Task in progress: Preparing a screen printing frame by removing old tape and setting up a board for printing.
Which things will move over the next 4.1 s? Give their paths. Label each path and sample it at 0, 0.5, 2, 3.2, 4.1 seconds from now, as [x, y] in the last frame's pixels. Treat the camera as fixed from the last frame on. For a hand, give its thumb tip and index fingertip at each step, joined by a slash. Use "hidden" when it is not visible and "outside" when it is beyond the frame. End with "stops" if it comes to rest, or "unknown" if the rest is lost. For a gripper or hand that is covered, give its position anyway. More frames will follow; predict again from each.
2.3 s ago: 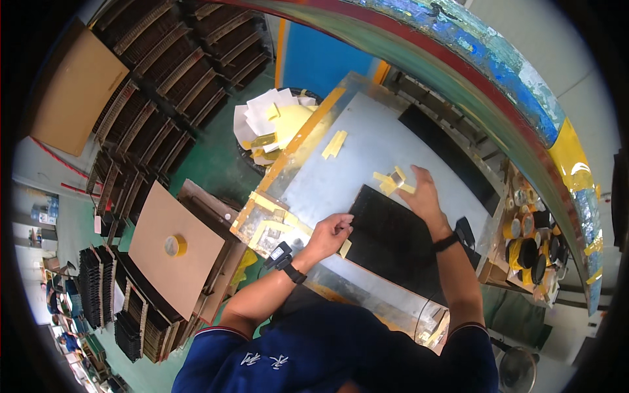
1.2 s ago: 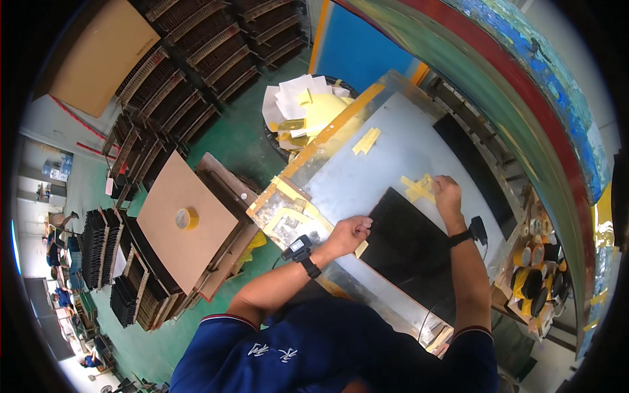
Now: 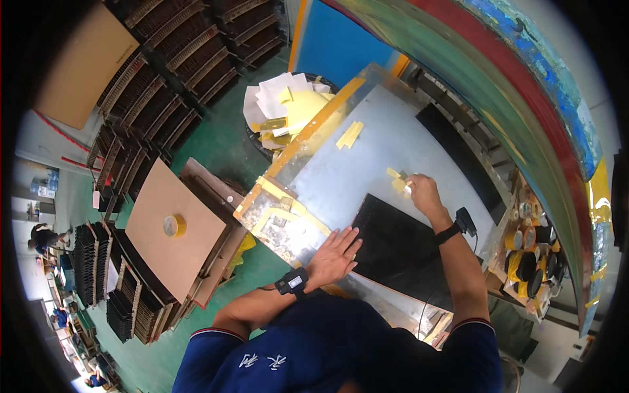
crumpled yellow masking tape: [403, 185] [378, 215] [377, 212] [365, 223] [373, 221]
small clear plastic block: hidden [384, 226] [331, 190] [340, 186] [340, 186]
left hand: [355, 263]/[359, 241] [376, 225]/[384, 207] [334, 193]/[333, 188] [365, 226]/[368, 211] [373, 225]/[377, 214]
right hand: [411, 182]/[407, 180] [385, 216]/[382, 211] [386, 207]/[381, 207] [417, 175]/[415, 169] [415, 190]/[417, 190]

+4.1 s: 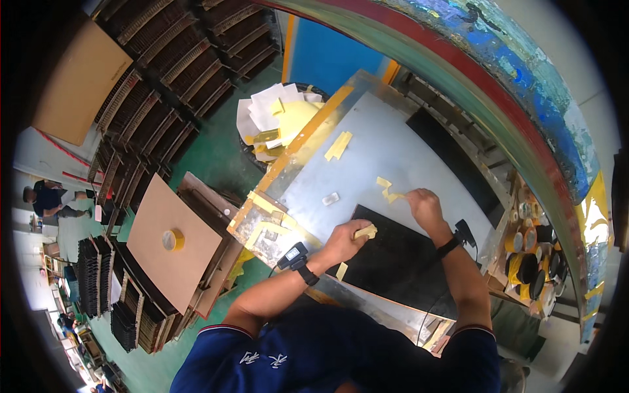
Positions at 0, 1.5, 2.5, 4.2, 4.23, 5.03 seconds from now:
crumpled yellow masking tape: [366, 232] [341, 234] [355, 224] [299, 215] [298, 213] [301, 204]
short yellow masking tape piece: [383, 182] [383, 182] [366, 207] hidden hidden hidden
small clear plastic block: hidden [394, 191] [321, 211] stops
left hand: [366, 236]/[370, 224] [336, 235]/[334, 232] [347, 222]/[350, 217] [303, 221]/[307, 214] [302, 221]/[306, 213] [305, 211]/[308, 205]
right hand: [409, 198]/[411, 197] [389, 191]/[395, 190] [373, 207]/[374, 206] [360, 136]/[357, 131] [360, 136]/[357, 131] [357, 137]/[350, 131]

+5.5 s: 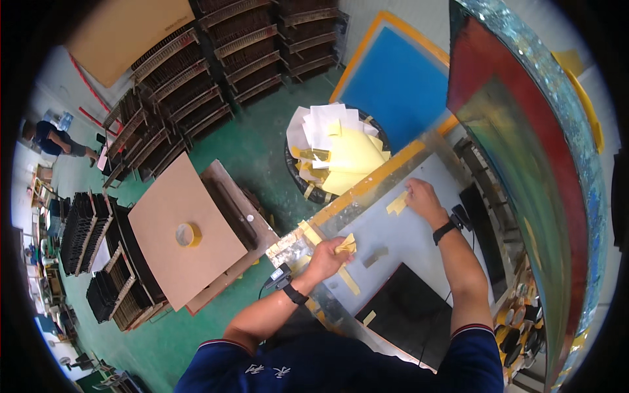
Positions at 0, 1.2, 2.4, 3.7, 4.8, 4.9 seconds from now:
crumpled yellow masking tape: [347, 245] [378, 267] [356, 274] hidden hidden hidden
layered yellow masking tape strips: [398, 204] [394, 277] hidden hidden hidden hidden
left hand: [348, 253]/[353, 249] [376, 267]/[381, 265] [357, 277]/[363, 274] [308, 146]/[313, 139] [429, 245]/[438, 231] [441, 243]/[451, 229]
right hand: [409, 194]/[408, 187] [387, 274]/[389, 273] [368, 269]/[367, 258] [429, 334]/[429, 326] [432, 374]/[437, 373] [431, 376]/[437, 374]

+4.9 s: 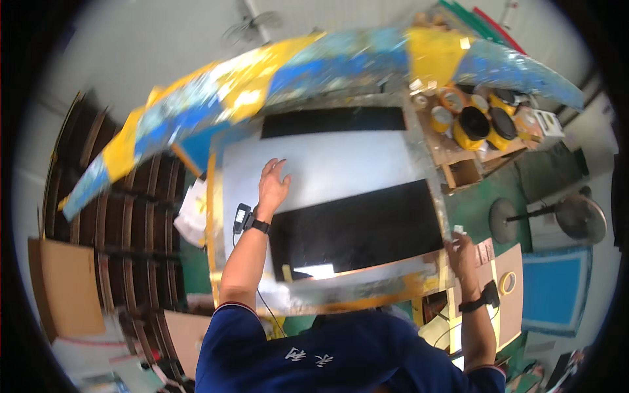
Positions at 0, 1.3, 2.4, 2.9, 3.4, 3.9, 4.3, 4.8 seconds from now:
screen printing frame: [319, 71] [319, 71] [284, 192] [264, 205] [261, 212] [235, 205] [244, 185] [245, 196]
left hand: [289, 176]/[283, 161] [306, 187]/[301, 170] [271, 282]/[281, 287] [271, 283]/[285, 287] [270, 282]/[286, 287] [242, 281]/[224, 266] [221, 267]/[196, 251] [235, 271]/[208, 256]
right hand: [447, 243]/[453, 234] [513, 198]/[516, 185] [401, 265]/[407, 244] [305, 301]/[295, 288] [300, 285]/[297, 280] [277, 269]/[272, 265] [346, 260]/[344, 246] [322, 294]/[310, 292]

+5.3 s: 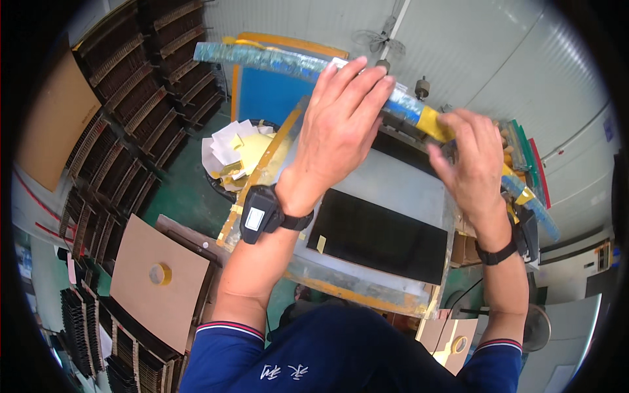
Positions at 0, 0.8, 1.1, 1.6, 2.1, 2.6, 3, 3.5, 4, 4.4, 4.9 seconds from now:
screen printing frame: [398, 110] [413, 76] [416, 81] [415, 82] [417, 83] [413, 82] [412, 81] [401, 81] [406, 88] stops
wide yellow tape strip: [430, 122] [430, 122] [430, 122] [430, 122] [430, 122] [456, 75] [456, 74] [460, 81] [460, 81] [467, 85] [460, 79]
left hand: [372, 116]/[392, 81] [384, 82]/[403, 37] [387, 86]/[405, 42] [390, 85]/[406, 40] [390, 86]/[405, 41] [385, 85]/[403, 40] [387, 87]/[404, 40] [373, 89]/[397, 41] [378, 90]/[403, 42] [377, 95]/[405, 43] [385, 90]/[405, 43]
right hand: [441, 145]/[445, 120] [448, 97]/[460, 76] [440, 84]/[451, 70] [447, 83]/[451, 74] [448, 85]/[451, 73] [451, 93]/[459, 81] [451, 92]/[456, 85] [435, 106]/[427, 100] [446, 92]/[435, 90] [469, 100]/[464, 106] [455, 96]/[459, 86]

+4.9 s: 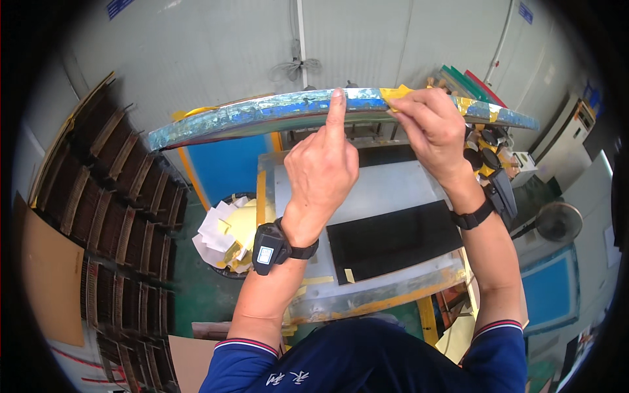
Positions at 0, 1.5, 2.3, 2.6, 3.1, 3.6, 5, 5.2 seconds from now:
screen printing frame: [349, 110] [349, 205] [350, 203] [351, 203] [352, 203] [356, 202] [371, 204] [371, 204]
wide yellow tape strip: [396, 96] [389, 254] [386, 237] [383, 222] [390, 207] [380, 236] [383, 242] [383, 241]
left hand: [337, 138]/[336, 90] [334, 287]/[336, 268] [327, 294]/[333, 274] unknown
right hand: [397, 111]/[398, 102] [407, 245]/[407, 249] [405, 236]/[403, 235] [404, 204]/[403, 202] [421, 207]/[415, 205] [410, 259]/[404, 255] [431, 260]/[429, 254] [429, 263]/[428, 256]

